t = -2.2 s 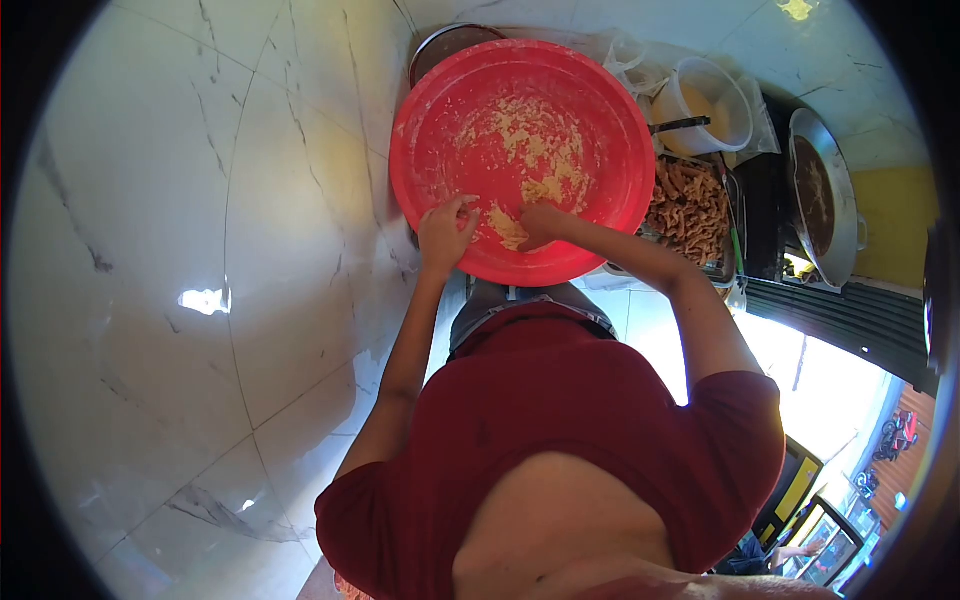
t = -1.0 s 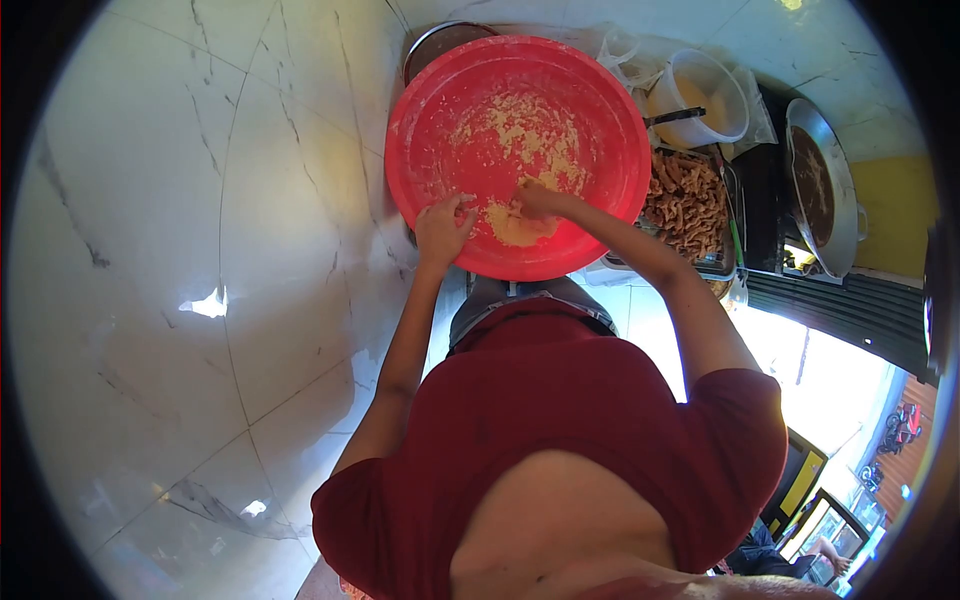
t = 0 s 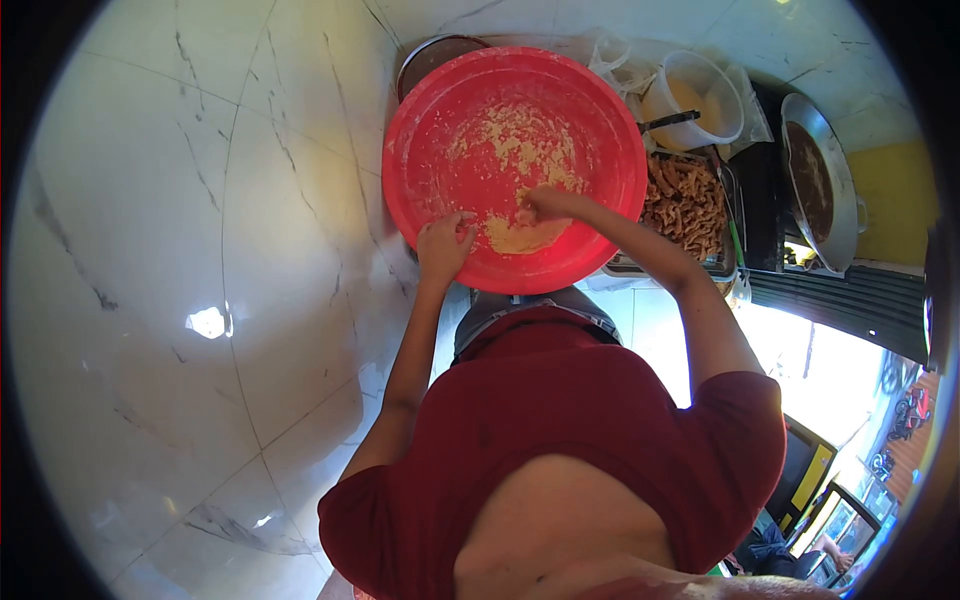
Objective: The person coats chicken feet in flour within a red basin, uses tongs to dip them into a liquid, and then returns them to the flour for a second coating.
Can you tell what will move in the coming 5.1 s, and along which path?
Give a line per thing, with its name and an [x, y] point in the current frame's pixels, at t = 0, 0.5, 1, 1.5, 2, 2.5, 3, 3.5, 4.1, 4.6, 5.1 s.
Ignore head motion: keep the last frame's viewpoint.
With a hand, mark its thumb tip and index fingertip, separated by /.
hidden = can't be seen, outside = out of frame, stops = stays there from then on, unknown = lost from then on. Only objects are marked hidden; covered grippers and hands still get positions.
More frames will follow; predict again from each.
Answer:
left hand: [474, 228]/[470, 217] [472, 225]/[467, 217] [474, 221]/[468, 216] [474, 223]/[469, 216] [474, 226]/[468, 218] [511, 237]/[506, 225] [550, 232]/[538, 227] [499, 239]/[495, 230] [511, 245]/[507, 241] [523, 246]/[525, 233] [472, 216]/[470, 206]
right hand: [534, 219]/[529, 213] [541, 144]/[536, 143] [500, 240]/[506, 241] [514, 205]/[514, 202] [529, 200]/[531, 189] [543, 249]/[546, 237] [546, 188]/[550, 175] [539, 229]/[540, 220] [523, 230]/[529, 225] [554, 212]/[553, 203] [497, 242]/[510, 223]

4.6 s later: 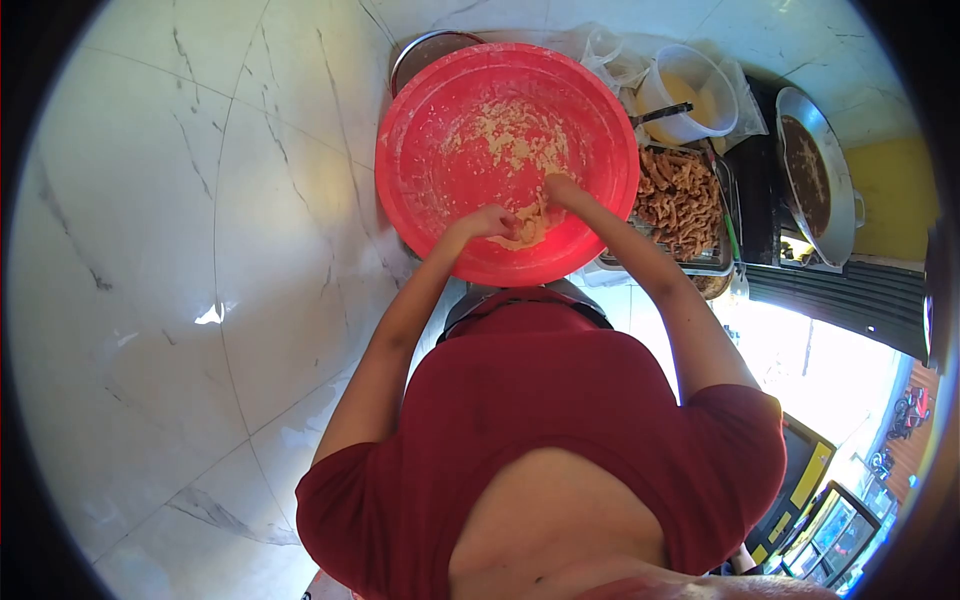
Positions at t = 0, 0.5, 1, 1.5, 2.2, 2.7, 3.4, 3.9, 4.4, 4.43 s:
left hand: [516, 239]/[518, 227] [464, 208]/[462, 199] [461, 211]/[457, 198] [459, 209]/[456, 195] [459, 208]/[455, 193] [460, 209]/[457, 195] [461, 209]/[459, 197] [465, 210]/[463, 198] [488, 212]/[485, 198] [488, 215]/[484, 202]
right hand: [547, 205]/[547, 197] [490, 235]/[504, 217] [541, 201]/[531, 200] [524, 244]/[510, 243] [493, 255]/[496, 249] [499, 246]/[507, 231] [483, 241]/[497, 226] [536, 210]/[541, 208] [536, 241]/[527, 243] [540, 235]/[532, 236]

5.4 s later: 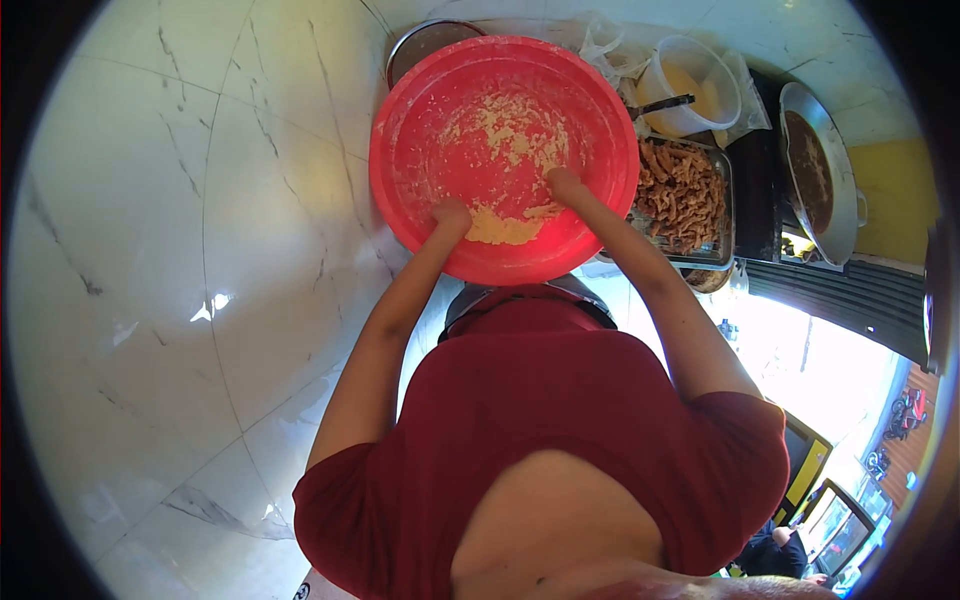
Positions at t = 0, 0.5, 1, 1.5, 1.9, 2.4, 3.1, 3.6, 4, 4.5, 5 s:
flour-coated chicken foot: hidden [512, 216] [502, 198] [480, 194] [458, 191] [439, 170] [437, 177] [452, 192] [482, 204] [516, 219] hidden
left hand: [460, 217]/[454, 214] [516, 239]/[518, 230] [504, 222]/[486, 207] [489, 221]/[481, 214] [459, 203]/[450, 195] [441, 182]/[429, 176] [439, 191]/[426, 180] [451, 201]/[443, 194] [492, 225]/[483, 223] [505, 228]/[501, 224] [516, 229]/[513, 222]
right hand: [549, 189]/[554, 184] [523, 225]/[515, 222] [502, 216]/[512, 205] [551, 142]/[552, 140] [513, 208]/[532, 204] [515, 113]/[511, 106] [486, 219]/[487, 223] [505, 216]/[503, 214] [535, 189]/[545, 190] [531, 214]/[537, 213] [522, 217]/[526, 205]

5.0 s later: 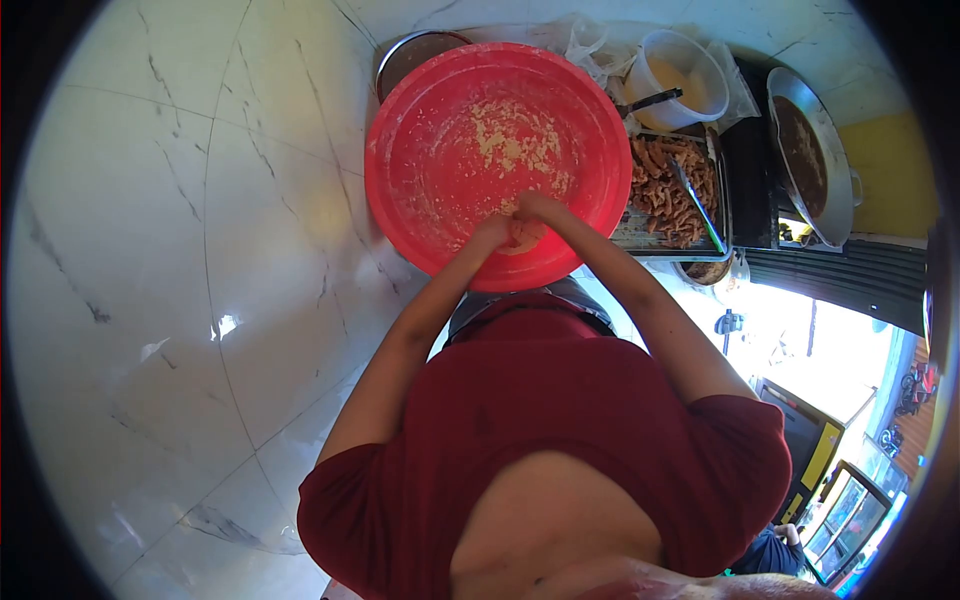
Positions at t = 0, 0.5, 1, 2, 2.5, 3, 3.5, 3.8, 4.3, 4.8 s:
left hand: [514, 236]/[511, 230] [528, 239]/[530, 237] [510, 232]/[497, 223] [472, 242]/[465, 234] [507, 222]/[498, 220] [458, 215]/[454, 202] stops
right hand: [519, 223]/[523, 212] [505, 226]/[510, 231] [534, 190]/[545, 185] [512, 230]/[500, 226] [523, 198]/[537, 193] [541, 234]/[529, 232] [493, 250]/[501, 233] [503, 223]/[494, 220] [521, 252]/[526, 249] [491, 251]/[503, 239]

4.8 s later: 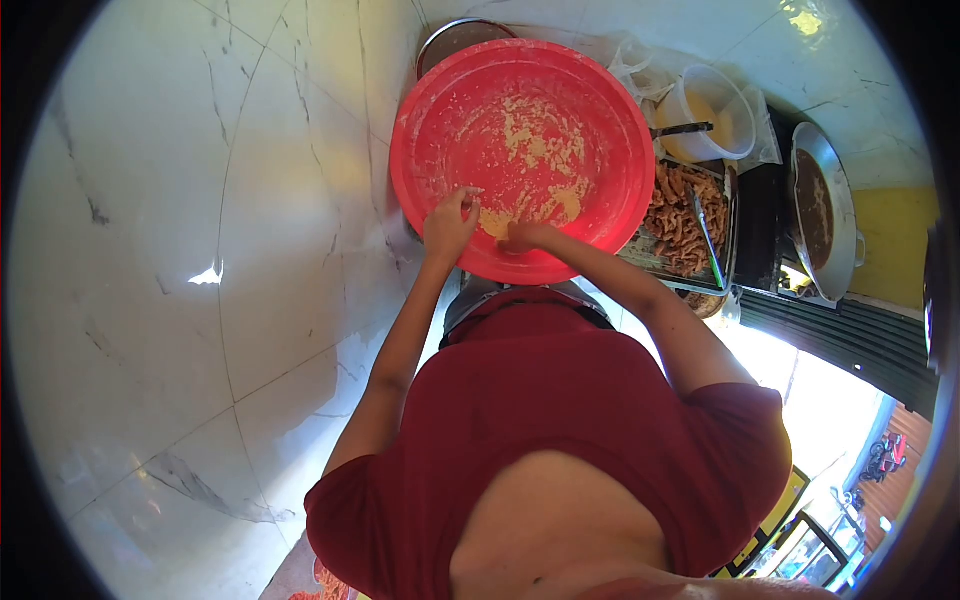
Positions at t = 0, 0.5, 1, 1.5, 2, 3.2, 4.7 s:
flour-coated chicken foot: hidden hidden hidden [509, 224] [500, 223] [472, 180] [497, 157]
left hand: [477, 203]/[474, 192] [478, 204]/[474, 195] [498, 226]/[499, 212] [494, 235]/[496, 223] [485, 217]/[477, 212] [452, 193]/[444, 188] [501, 174]/[490, 173]
right hand: [499, 245]/[513, 236] [551, 215]/[544, 211] [562, 199]/[550, 188] [530, 239]/[520, 227] [519, 245]/[518, 242] [510, 215]/[507, 209] [504, 158]/[508, 152]

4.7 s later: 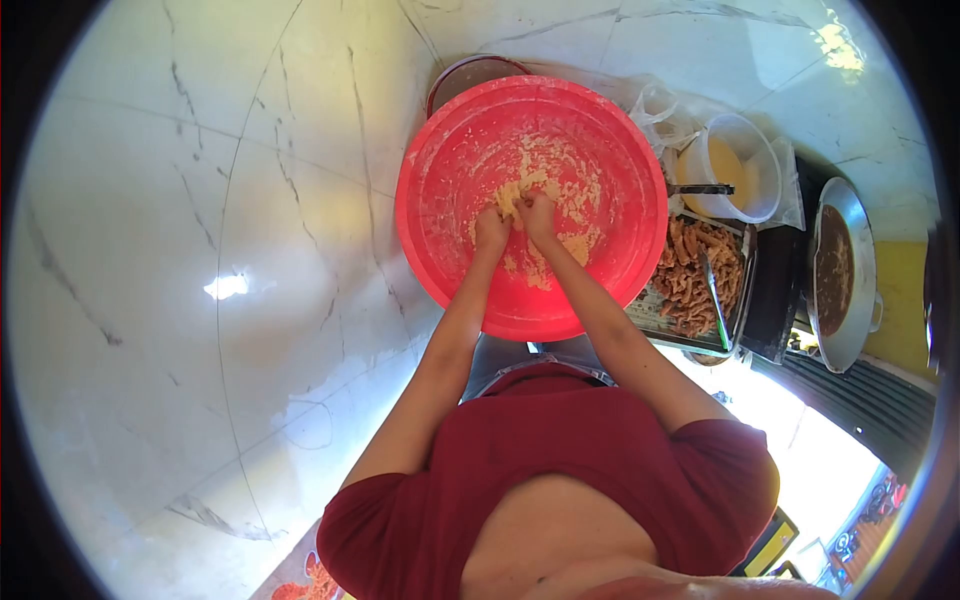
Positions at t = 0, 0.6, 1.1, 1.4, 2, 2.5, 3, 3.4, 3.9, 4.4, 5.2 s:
flour-coated chicken foot: [509, 199] [511, 203] [494, 197] [483, 194] [477, 190] [470, 204] [463, 206] stops
left hand: [511, 217]/[500, 215] [504, 222]/[484, 215] [487, 220]/[482, 224] [479, 204]/[481, 211] [471, 196]/[478, 200] [458, 215]/[461, 208] [461, 234]/[458, 216] [462, 232]/[458, 215] [461, 232]/[457, 217] stops
right hand: [515, 202]/[520, 195] [532, 198]/[533, 187] [514, 191]/[512, 184] [518, 185]/[516, 177] [506, 197]/[503, 188] [498, 193]/[496, 185] [504, 223]/[500, 217] [502, 193]/[501, 187] [507, 211]/[503, 207] [512, 219]/[508, 211] [512, 236]/[507, 231]

